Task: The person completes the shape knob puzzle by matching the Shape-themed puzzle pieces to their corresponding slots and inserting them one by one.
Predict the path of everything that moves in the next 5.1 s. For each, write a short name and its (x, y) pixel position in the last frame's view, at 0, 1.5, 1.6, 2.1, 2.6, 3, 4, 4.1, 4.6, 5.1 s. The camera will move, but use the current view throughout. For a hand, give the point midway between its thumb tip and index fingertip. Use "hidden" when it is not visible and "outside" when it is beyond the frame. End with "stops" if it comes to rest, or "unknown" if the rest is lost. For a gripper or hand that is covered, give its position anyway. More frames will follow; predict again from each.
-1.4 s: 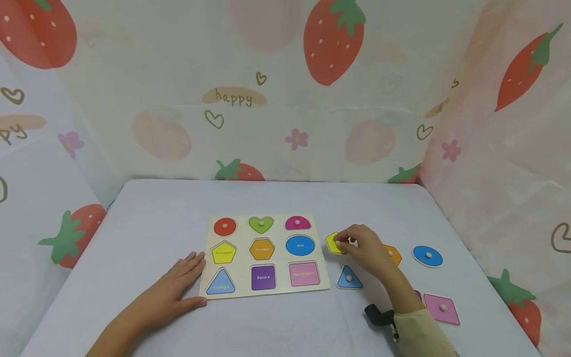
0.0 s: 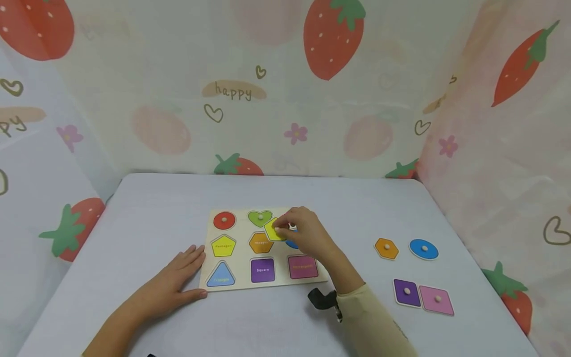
yellow pentagon puzzle piece: (277, 230) (226, 243) (224, 245) stops
right hand: (273, 226) (226, 236) (224, 237) (222, 239) (222, 239) (222, 239) (224, 240) (226, 239) (256, 231) (301, 227)

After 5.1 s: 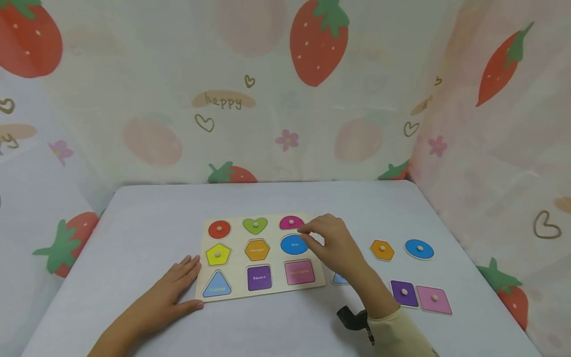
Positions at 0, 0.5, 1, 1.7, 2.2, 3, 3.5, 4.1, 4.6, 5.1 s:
orange hexagon puzzle piece: (382, 251) (382, 251) (382, 251) (382, 251) (382, 249) (382, 250) (382, 250) (381, 248) (377, 245) (359, 235)
right hand: (295, 232) (333, 230) (355, 224) (369, 235) (370, 241) (371, 243) (371, 243) (371, 241) (368, 239) (350, 231)

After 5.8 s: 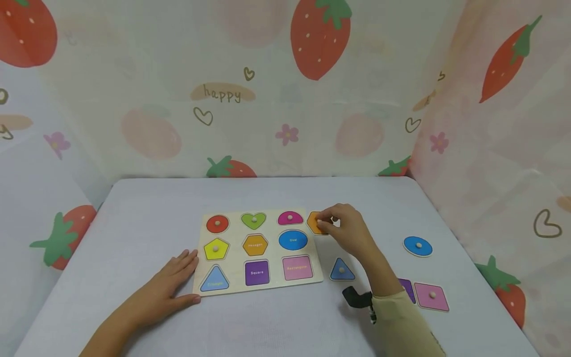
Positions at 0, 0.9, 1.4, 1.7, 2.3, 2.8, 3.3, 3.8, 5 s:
orange hexagon puzzle piece: (319, 223) (273, 223) (261, 236) (255, 244) stops
right hand: (312, 218) (268, 219) (258, 231) (253, 238) (249, 239) (250, 238) (250, 239) (250, 240) (296, 225)

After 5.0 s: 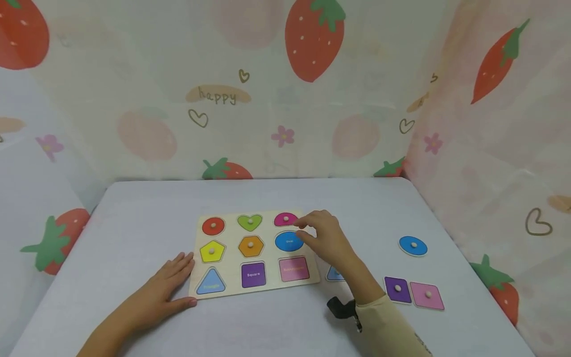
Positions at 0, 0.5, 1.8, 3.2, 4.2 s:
blue oval puzzle piece: (413, 246) (413, 246) (413, 246) (413, 246) (399, 222)
right hand: (292, 226) (332, 219) (394, 224) (401, 239) (387, 215)

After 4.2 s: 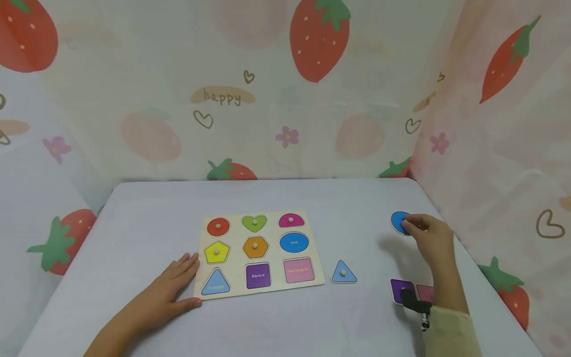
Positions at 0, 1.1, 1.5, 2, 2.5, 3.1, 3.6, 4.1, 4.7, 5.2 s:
blue oval puzzle piece: (405, 223) (336, 212) (314, 216) (303, 225) (296, 233) (294, 240) stops
right hand: (393, 216) (329, 209) (308, 212) (297, 220) (291, 228) (288, 235) (288, 237) (296, 232) (322, 246) (332, 263)

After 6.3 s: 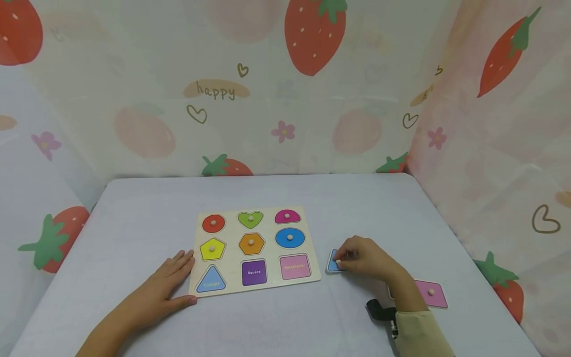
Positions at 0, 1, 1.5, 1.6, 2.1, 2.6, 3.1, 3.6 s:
light blue triangle puzzle piece: (337, 263) (330, 246) (308, 242) (301, 243) (266, 248) (235, 255) (214, 267) (210, 277)
right hand: (329, 257) (321, 242) (302, 239) (295, 239) (264, 243) (235, 250) (216, 260) (212, 268)

